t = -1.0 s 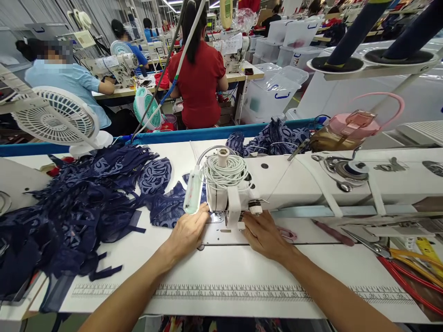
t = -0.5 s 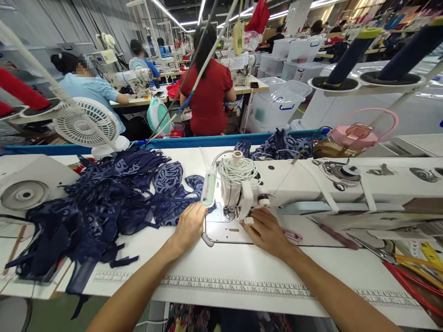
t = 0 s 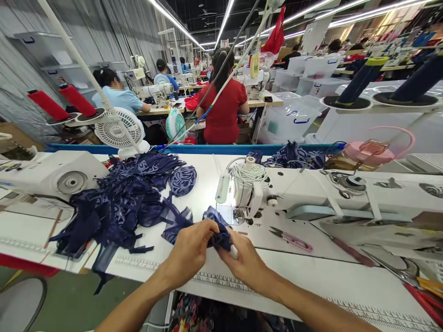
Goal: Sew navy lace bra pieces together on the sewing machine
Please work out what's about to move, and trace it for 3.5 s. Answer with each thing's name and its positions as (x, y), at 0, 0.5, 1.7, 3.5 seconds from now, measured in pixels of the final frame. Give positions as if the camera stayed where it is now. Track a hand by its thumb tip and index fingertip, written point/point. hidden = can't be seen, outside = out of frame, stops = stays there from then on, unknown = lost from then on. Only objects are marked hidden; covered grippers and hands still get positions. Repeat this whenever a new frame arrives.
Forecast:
navy lace bra: (208, 229) (236, 268) (207, 246) (167, 274)
left hand: (209, 230)/(215, 235) (239, 255)/(235, 255) (199, 244)/(205, 245) (192, 229)/(194, 236)
right hand: (218, 246)/(221, 244) (250, 264)/(241, 249) (218, 249)/(210, 235) (181, 265)/(189, 266)

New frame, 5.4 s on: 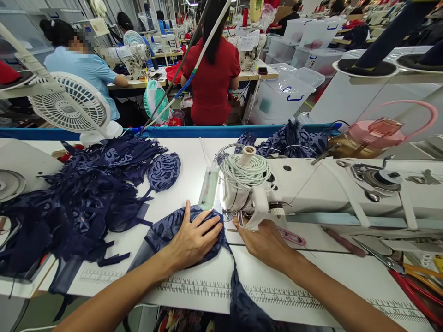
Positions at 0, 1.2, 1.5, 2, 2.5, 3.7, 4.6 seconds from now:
navy lace bra: (220, 240) (230, 238) (226, 237) (227, 232) stops
left hand: (214, 237)/(223, 227) (221, 236)/(226, 226) (205, 235)/(218, 233) (216, 227)/(226, 229) (215, 223)/(224, 224) (211, 223)/(223, 217) (217, 230)/(225, 230)

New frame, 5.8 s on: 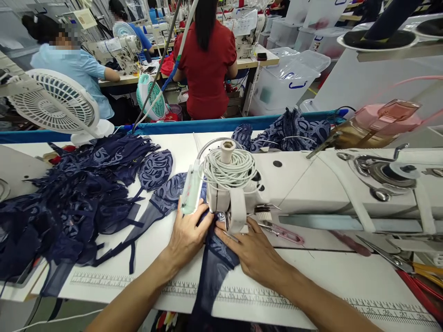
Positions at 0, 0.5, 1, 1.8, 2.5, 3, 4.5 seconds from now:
navy lace bra: (213, 231) (212, 230) (206, 210) (201, 205) (199, 211) (199, 201) (192, 202)
left hand: (204, 220)/(213, 215) (207, 228)/(218, 225) (208, 224)/(218, 219) (211, 223)/(218, 218) (210, 230)/(219, 227) (211, 223)/(218, 219) (199, 233)/(215, 228)
right hand: (243, 246)/(216, 231) (246, 251)/(220, 243) (246, 245)/(223, 235) (245, 244)/(220, 235) (243, 250)/(218, 242) (243, 246)/(218, 233) (242, 236)/(219, 223)

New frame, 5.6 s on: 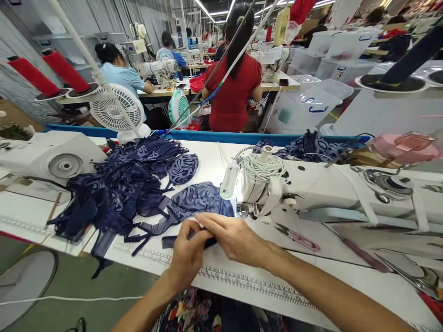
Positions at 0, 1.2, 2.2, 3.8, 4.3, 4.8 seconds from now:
navy lace bra: (197, 205) (217, 242) (214, 229) (202, 222) (210, 211) (208, 205)
left hand: (197, 236)/(210, 229) (237, 222)/(234, 210) (227, 217)/(237, 209) (213, 232)/(220, 225) (225, 232)/(230, 223) (229, 233)/(226, 209)
right hand: (223, 232)/(202, 219) (244, 243)/(239, 230) (250, 243)/(239, 229) (198, 222)/(184, 205) (228, 282)/(221, 268) (244, 219)/(239, 222)

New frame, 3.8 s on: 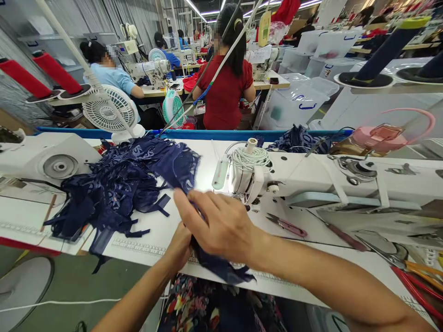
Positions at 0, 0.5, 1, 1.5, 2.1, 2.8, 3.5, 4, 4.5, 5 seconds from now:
navy lace bra: (196, 212) (204, 204) (203, 199) (217, 200) (219, 203) (220, 199) (217, 199) (202, 205) (189, 267) (242, 226)
left hand: (207, 222)/(214, 216) (219, 224)/(223, 215) (224, 224)/(220, 202) (237, 222)/(230, 199) (225, 217)/(231, 212) (225, 214)/(230, 209) (223, 210)/(230, 203) (195, 202)/(186, 199) (158, 298)/(180, 298) (169, 225)/(184, 219)
right hand: (190, 209)/(177, 195) (222, 267)/(215, 256) (237, 210)/(232, 213) (236, 241)/(234, 234) (242, 228)/(235, 223) (236, 230)/(231, 223) (234, 232)/(230, 225) (236, 234)/(231, 236) (203, 274)/(187, 263) (320, 256)/(302, 240)

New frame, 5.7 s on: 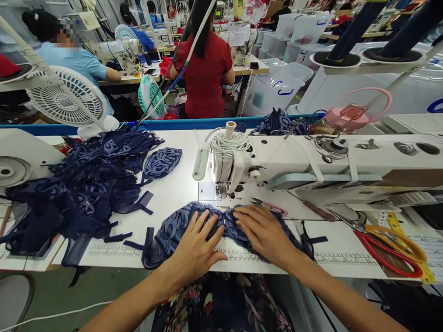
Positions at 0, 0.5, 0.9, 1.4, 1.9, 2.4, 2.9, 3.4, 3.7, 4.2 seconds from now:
pink thread snips: (271, 207) (271, 207) (271, 207) (271, 207) (271, 207) (268, 205) (258, 212) (242, 219) (253, 212) (277, 194)
left hand: (226, 256)/(225, 227) (234, 263)/(231, 233) (235, 263)/(231, 232) (233, 249)/(231, 229) (231, 212)/(228, 216) (228, 212)/(226, 216) (228, 213)/(227, 217) (230, 216)/(228, 219) (229, 215)/(228, 218) (214, 206)/(209, 202)
right hand: (241, 222)/(232, 215) (227, 214)/(226, 217) (226, 210)/(220, 211) (232, 210)/(229, 208) (250, 214)/(241, 211) (264, 205)/(256, 199) (257, 212)/(257, 218) (237, 221)/(251, 229) (247, 212)/(254, 221) (239, 228)/(227, 220)

